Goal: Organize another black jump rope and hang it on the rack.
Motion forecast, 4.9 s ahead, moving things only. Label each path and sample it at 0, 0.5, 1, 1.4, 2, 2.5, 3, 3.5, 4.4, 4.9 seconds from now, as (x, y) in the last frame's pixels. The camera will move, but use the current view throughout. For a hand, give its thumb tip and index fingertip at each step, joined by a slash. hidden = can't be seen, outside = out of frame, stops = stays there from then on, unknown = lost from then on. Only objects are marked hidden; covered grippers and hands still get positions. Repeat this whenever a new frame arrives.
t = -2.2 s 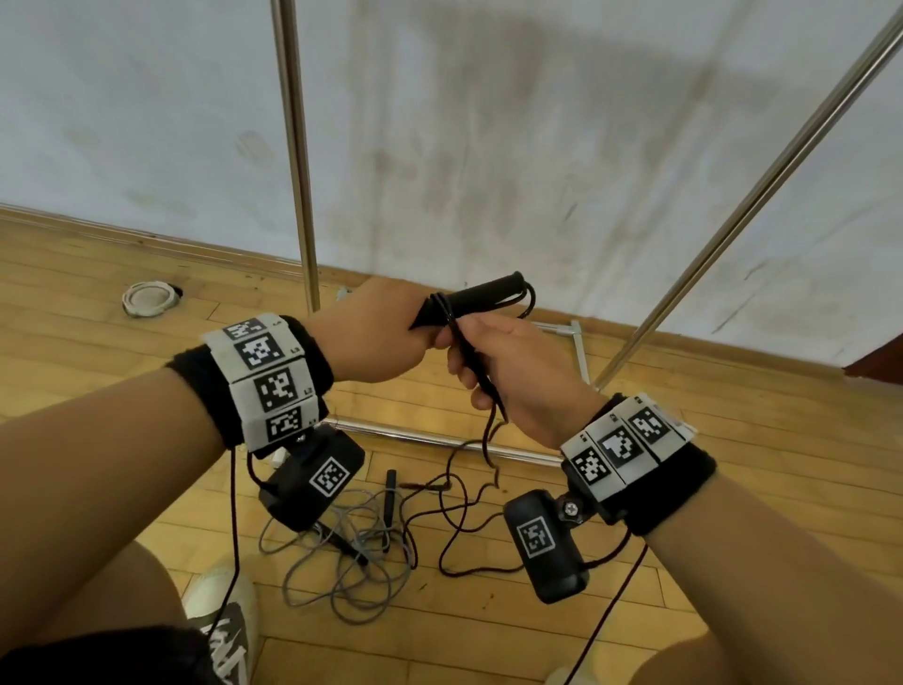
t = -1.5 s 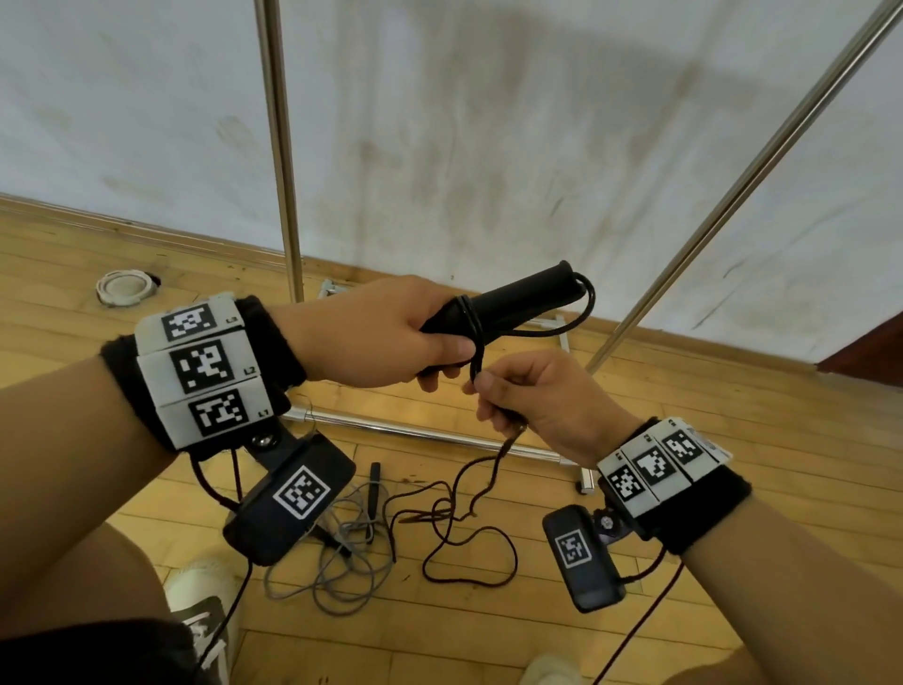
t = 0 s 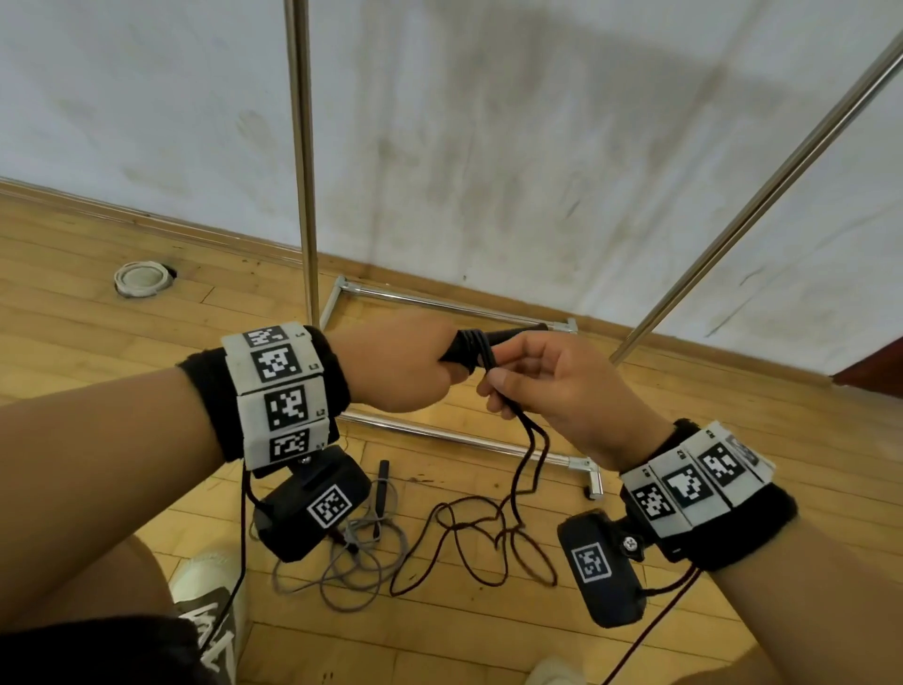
all-black jump rope: (480, 349) (507, 321) (502, 365) (501, 446) (469, 366) (509, 316) (517, 378) (489, 452) (507, 322) (515, 348)
left hand: (465, 368)/(449, 376) (497, 346)/(505, 351) (482, 387)/(481, 398) (471, 462)/(462, 468) (455, 384)/(437, 388) (493, 341)/(501, 343) (495, 399)/(507, 408) (463, 465)/(446, 465) (490, 343)/(484, 351) (492, 370)/(487, 377)
right hand: (492, 377)/(482, 367) (509, 373)/(491, 386) (494, 407)/(480, 416) (481, 431)/(505, 436) (504, 390)/(483, 372) (521, 357)/(506, 379) (505, 410)/(500, 418) (491, 412)/(506, 420) (518, 347)/(496, 379) (524, 374)/(517, 414)

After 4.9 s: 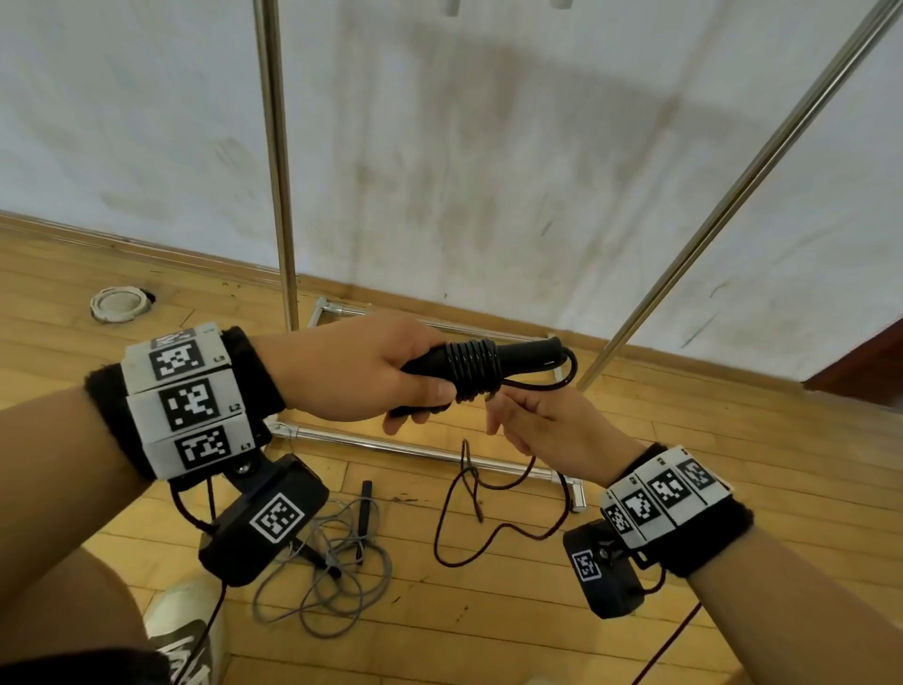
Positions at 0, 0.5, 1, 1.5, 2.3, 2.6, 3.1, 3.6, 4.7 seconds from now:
all-black jump rope: (480, 366) (475, 444) (444, 423) (466, 332) (448, 300) (453, 313) (465, 415) (452, 399) (479, 413)
left hand: (457, 388)/(453, 395) (446, 459)/(438, 462) (422, 436)/(406, 431) (447, 357)/(441, 362) (432, 326)/(427, 335) (426, 337)/(429, 340) (433, 430)/(425, 436) (426, 415)/(412, 412) (442, 429)/(434, 435)
right hand: (488, 391)/(487, 430) (476, 424)/(500, 437) (480, 405)/(486, 408) (473, 382)/(469, 368) (491, 383)/(461, 393) (477, 376)/(461, 382) (480, 402)/(498, 421) (502, 371)/(493, 392) (506, 438)/(506, 458)

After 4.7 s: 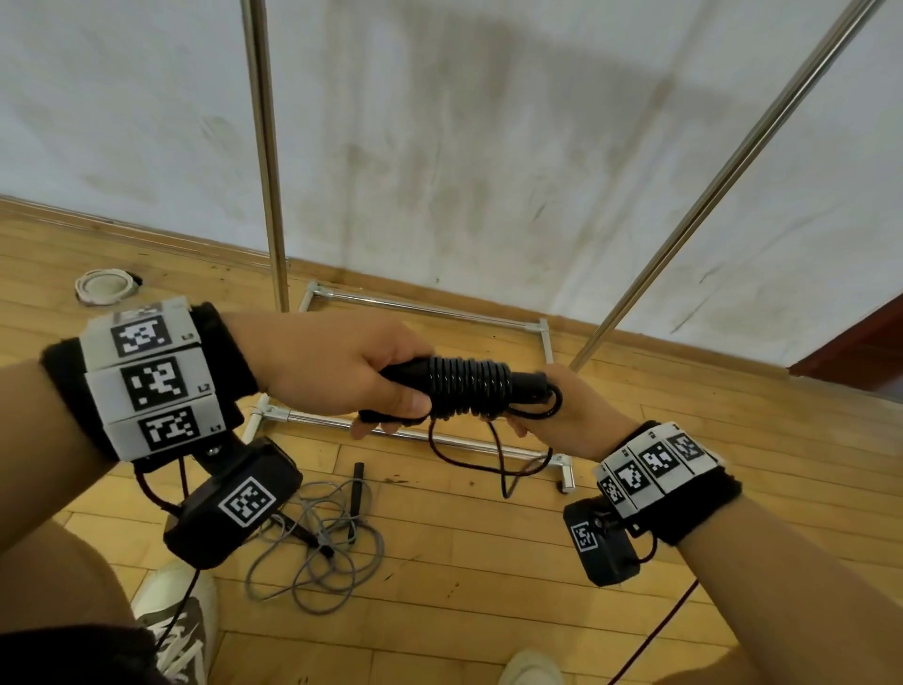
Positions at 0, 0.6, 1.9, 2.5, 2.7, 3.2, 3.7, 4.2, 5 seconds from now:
all-black jump rope: (468, 387) (449, 401) (470, 394) (460, 427) (454, 394) (470, 310) (479, 345) (477, 434) (461, 307)
left hand: (431, 401)/(423, 406) (421, 418)/(407, 418) (438, 406)/(426, 412) (427, 442)/(410, 439) (426, 411)/(411, 408) (447, 329)/(445, 340) (450, 367)/(445, 374) (444, 444)/(430, 448) (443, 332)/(437, 344)
right hand: (496, 414)/(495, 432) (501, 372)/(517, 389) (492, 418)/(496, 426) (483, 383)/(514, 392) (492, 356)/(503, 385) (497, 342)/(468, 369) (486, 378)/(473, 381) (482, 417)/(488, 425) (495, 343)/(486, 343)

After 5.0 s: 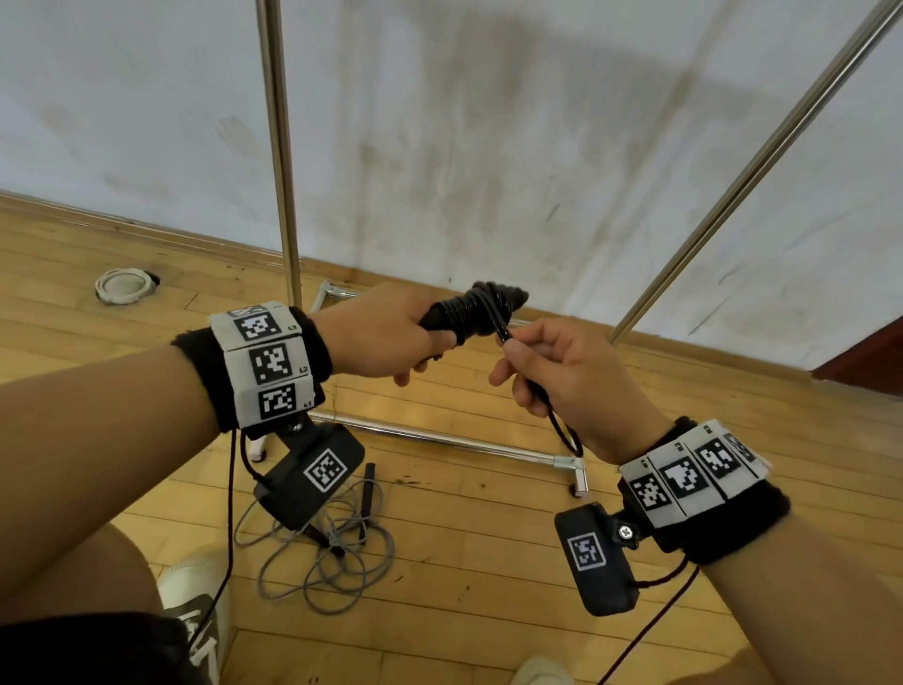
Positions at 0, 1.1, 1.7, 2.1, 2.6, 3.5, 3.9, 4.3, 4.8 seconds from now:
all-black jump rope: (474, 311) (495, 320) (470, 334) (468, 330) (458, 367) (473, 362) (476, 366) (474, 366) (449, 379)
left hand: (456, 336)/(450, 348) (497, 296)/(489, 314) (502, 376)/(488, 336) (505, 351)/(479, 335) (486, 387)/(460, 379) (515, 391)/(507, 377) (516, 378)/(483, 386) (493, 334)/(496, 359) (485, 342)/(478, 363)
right hand: (509, 347)/(500, 347) (500, 343)/(499, 313) (481, 398)/(485, 372) (519, 343)/(522, 333) (490, 372)/(487, 354) (502, 346)/(509, 340) (506, 333)/(504, 343) (509, 302)/(502, 323) (533, 278)/(532, 286)

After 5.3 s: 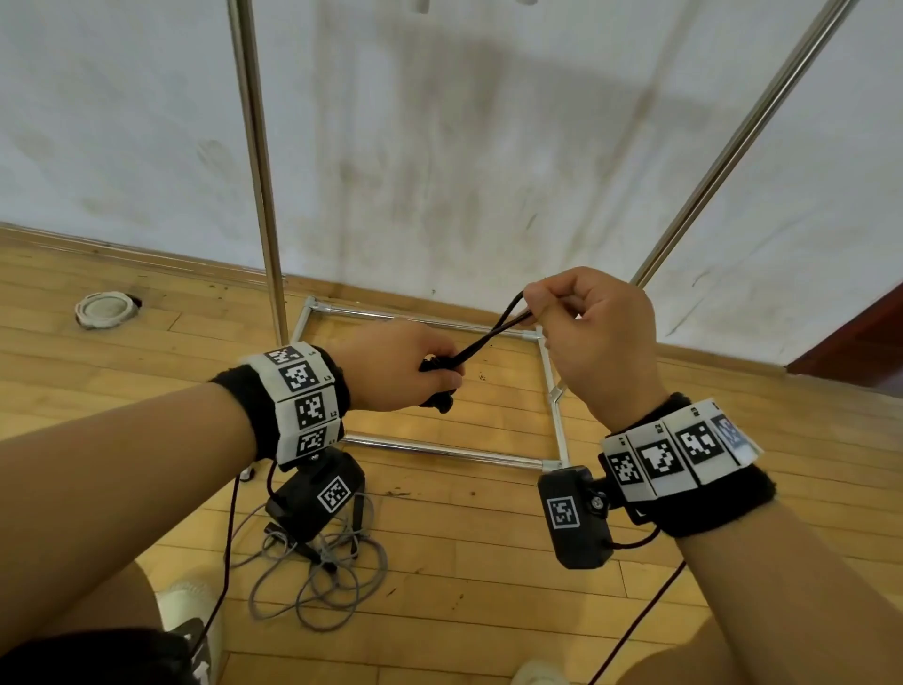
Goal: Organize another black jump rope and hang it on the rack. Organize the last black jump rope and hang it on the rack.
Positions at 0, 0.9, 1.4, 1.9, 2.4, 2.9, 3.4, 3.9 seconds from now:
all-black jump rope: (443, 379) (471, 381) (550, 255) outside outside outside stops
gray jump rope with black handles: (323, 568) (323, 568) (323, 568) (323, 568) (323, 568) (323, 568) (323, 568) (338, 477)
left hand: (462, 374)/(463, 377) (481, 283)/(498, 286) (621, 8)/(617, 23) outside outside (442, 256)/(434, 257) (320, 488)/(318, 489) (357, 487)/(350, 496)
right hand: (531, 281)/(528, 290) (540, 302)/(546, 284) (697, 63)/(696, 41) outside outside (485, 225)/(492, 215) (376, 483)/(373, 485) (370, 489)/(359, 482)

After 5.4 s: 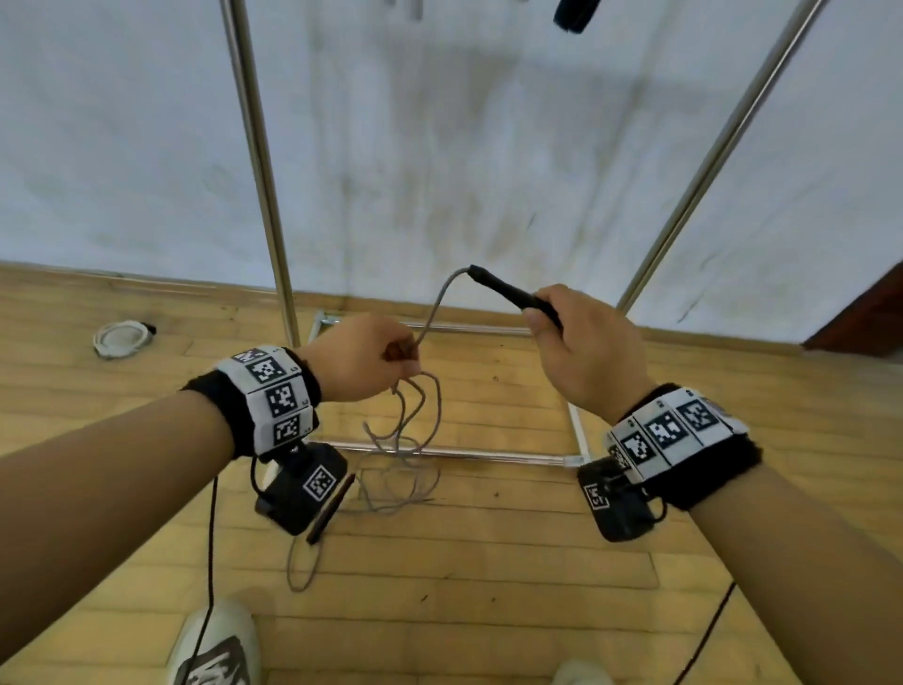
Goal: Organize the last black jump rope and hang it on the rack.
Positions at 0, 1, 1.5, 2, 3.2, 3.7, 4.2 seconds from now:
gray jump rope with black handles: (401, 431) (412, 393) (452, 362) (436, 363) (447, 387) (417, 381) (452, 330)
left hand: (419, 363)/(415, 367) (418, 317)/(420, 333) (459, 318)/(441, 349) (429, 340)/(436, 346) (477, 318)/(467, 355) (419, 349)/(412, 367) (445, 331)/(436, 345)
right hand: (530, 307)/(530, 308) (650, 237)/(635, 245) (496, 302)/(506, 284) (522, 298)/(534, 308) (479, 353)/(485, 331) (544, 304)/(549, 314) (577, 310)/(579, 297)

